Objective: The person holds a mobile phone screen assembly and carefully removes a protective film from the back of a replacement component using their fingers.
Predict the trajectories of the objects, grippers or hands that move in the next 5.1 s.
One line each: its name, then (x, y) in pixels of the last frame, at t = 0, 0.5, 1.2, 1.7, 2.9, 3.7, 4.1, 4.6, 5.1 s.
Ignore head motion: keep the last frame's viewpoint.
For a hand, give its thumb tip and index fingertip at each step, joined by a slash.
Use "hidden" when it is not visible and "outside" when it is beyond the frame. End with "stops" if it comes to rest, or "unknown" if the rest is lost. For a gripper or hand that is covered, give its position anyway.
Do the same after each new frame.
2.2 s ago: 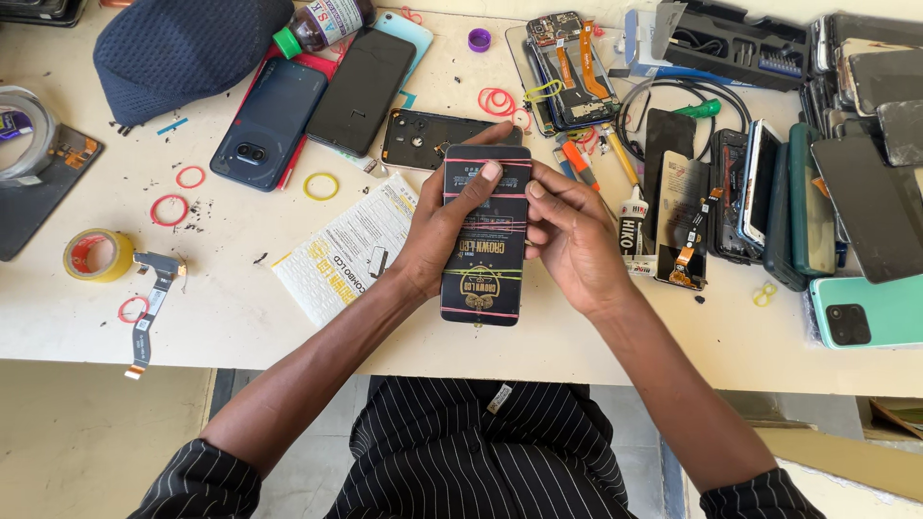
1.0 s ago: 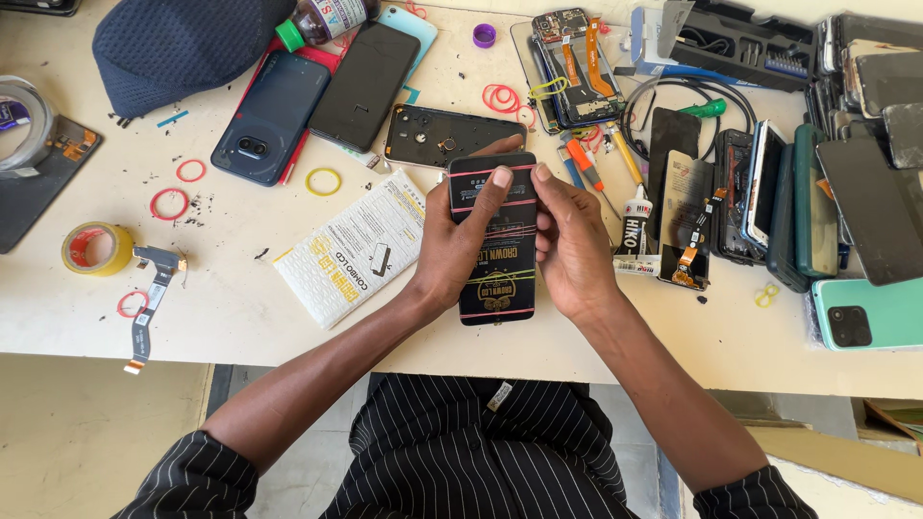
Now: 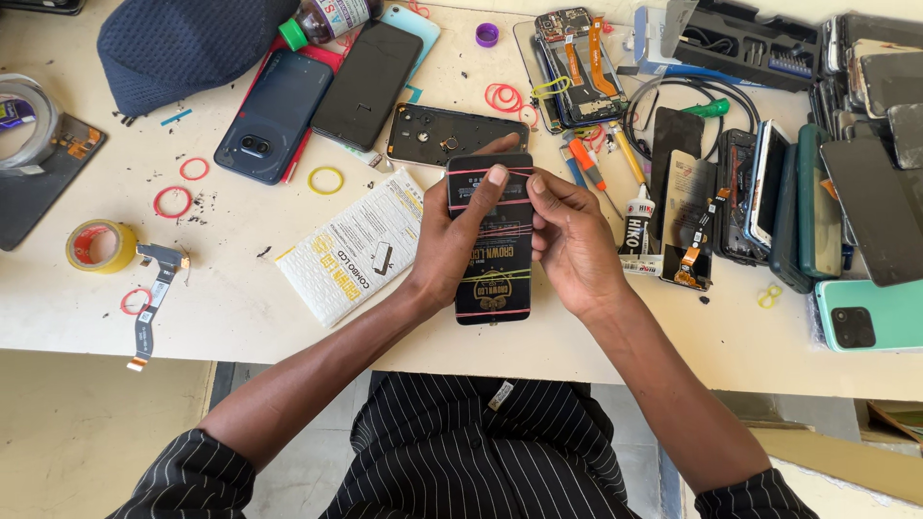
black phone with printed screen film and rubber bands: (492, 238) (495, 240) (479, 229) (486, 230) (472, 219) (463, 212) (444, 199) (430, 191) (435, 190)
left hand: (499, 171)/(513, 141) (504, 174)/(517, 144) (471, 156)/(487, 135) (480, 162)/(497, 162) (455, 153)/(469, 165) (439, 141)/(456, 159) (408, 132)/(437, 148) (393, 126)/(423, 140) (395, 125)/(426, 139)
right hand: (541, 178)/(518, 181) (548, 170)/(530, 200) (521, 195)/(501, 168) (529, 185)/(507, 191) (517, 234)/(495, 170) (532, 225)/(490, 171) (518, 227)/(503, 227) (517, 230)/(497, 212) (518, 230)/(495, 214)

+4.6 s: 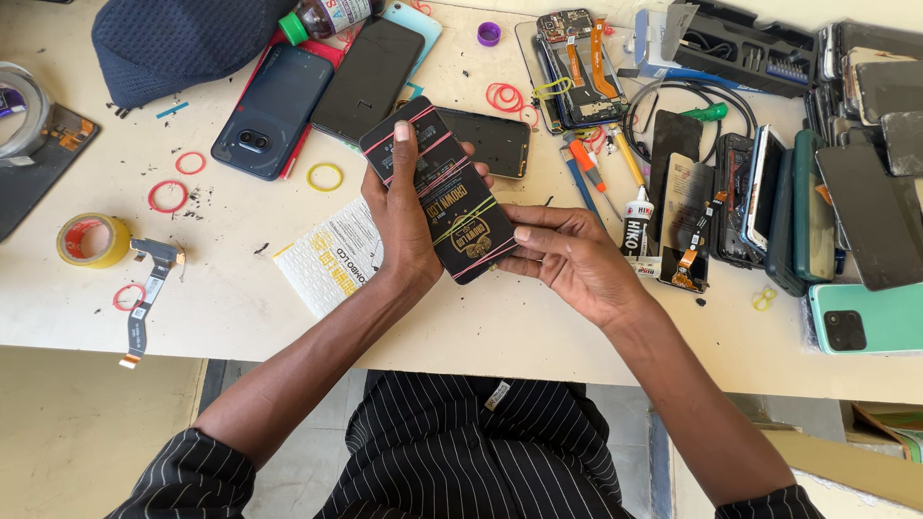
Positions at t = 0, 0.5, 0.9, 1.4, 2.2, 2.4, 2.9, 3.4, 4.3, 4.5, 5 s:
black phone with printed screen film and rubber bands: (440, 190) (445, 190) (441, 187) (521, 306) (501, 256) (494, 261) (470, 236) (468, 242) (479, 250) (484, 253) (488, 241)
left hand: (405, 125)/(434, 139) (408, 124)/(437, 138) (388, 128)/(429, 138) (506, 167)/(552, 224) (506, 161)/(548, 214) (511, 166)/(541, 224) (464, 134)/(517, 181) (462, 123)/(532, 208) (508, 154)/(554, 223) (497, 153)/(560, 159) (483, 148)/(551, 171)
right hand: (526, 231)/(505, 213) (528, 231)/(504, 214) (531, 217)/(502, 199) (540, 229)/(526, 219) (540, 202)/(542, 188) (541, 204)/(548, 199) (613, 190)/(594, 212) (625, 225)/(610, 234) (551, 223)/(546, 218) (558, 227)/(549, 201) (566, 206)/(569, 173)

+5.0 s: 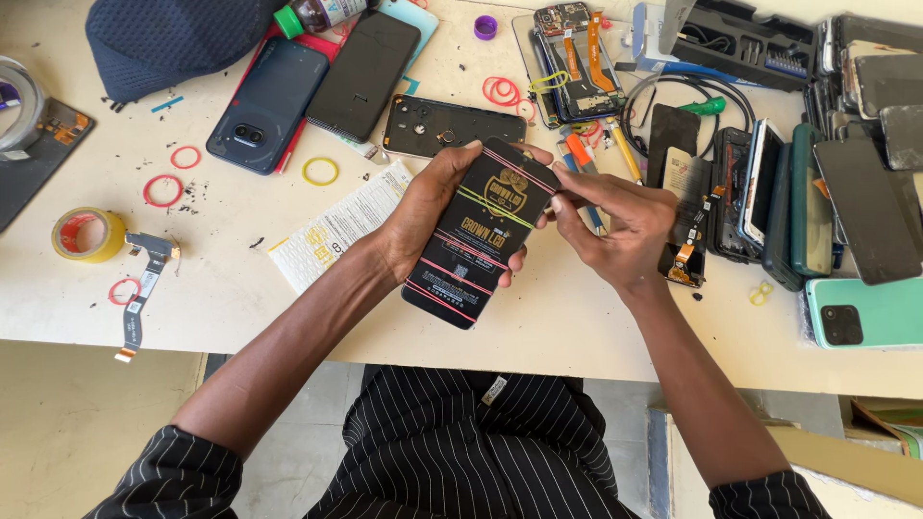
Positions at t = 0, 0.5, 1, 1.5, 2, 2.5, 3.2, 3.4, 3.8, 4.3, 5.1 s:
black phone with printed screen film and rubber bands: (482, 234) (488, 231) (491, 230) (496, 231) (509, 223) stops
left hand: (476, 139)/(544, 163) (473, 142)/(535, 146) (470, 146)/(534, 164) (468, 154)/(537, 181) (470, 163)/(537, 176) (473, 158)/(539, 177) (471, 159)/(537, 173) (470, 159)/(537, 172) (472, 157)/(539, 170) stops
right hand: (560, 198)/(563, 165) (547, 173)/(542, 153) (541, 163)/(535, 145) (543, 161)/(530, 160) (560, 157)/(544, 152) (558, 157)/(542, 155) (555, 158)/(536, 157) (554, 158)/(535, 158) (556, 157)/(538, 157) stops

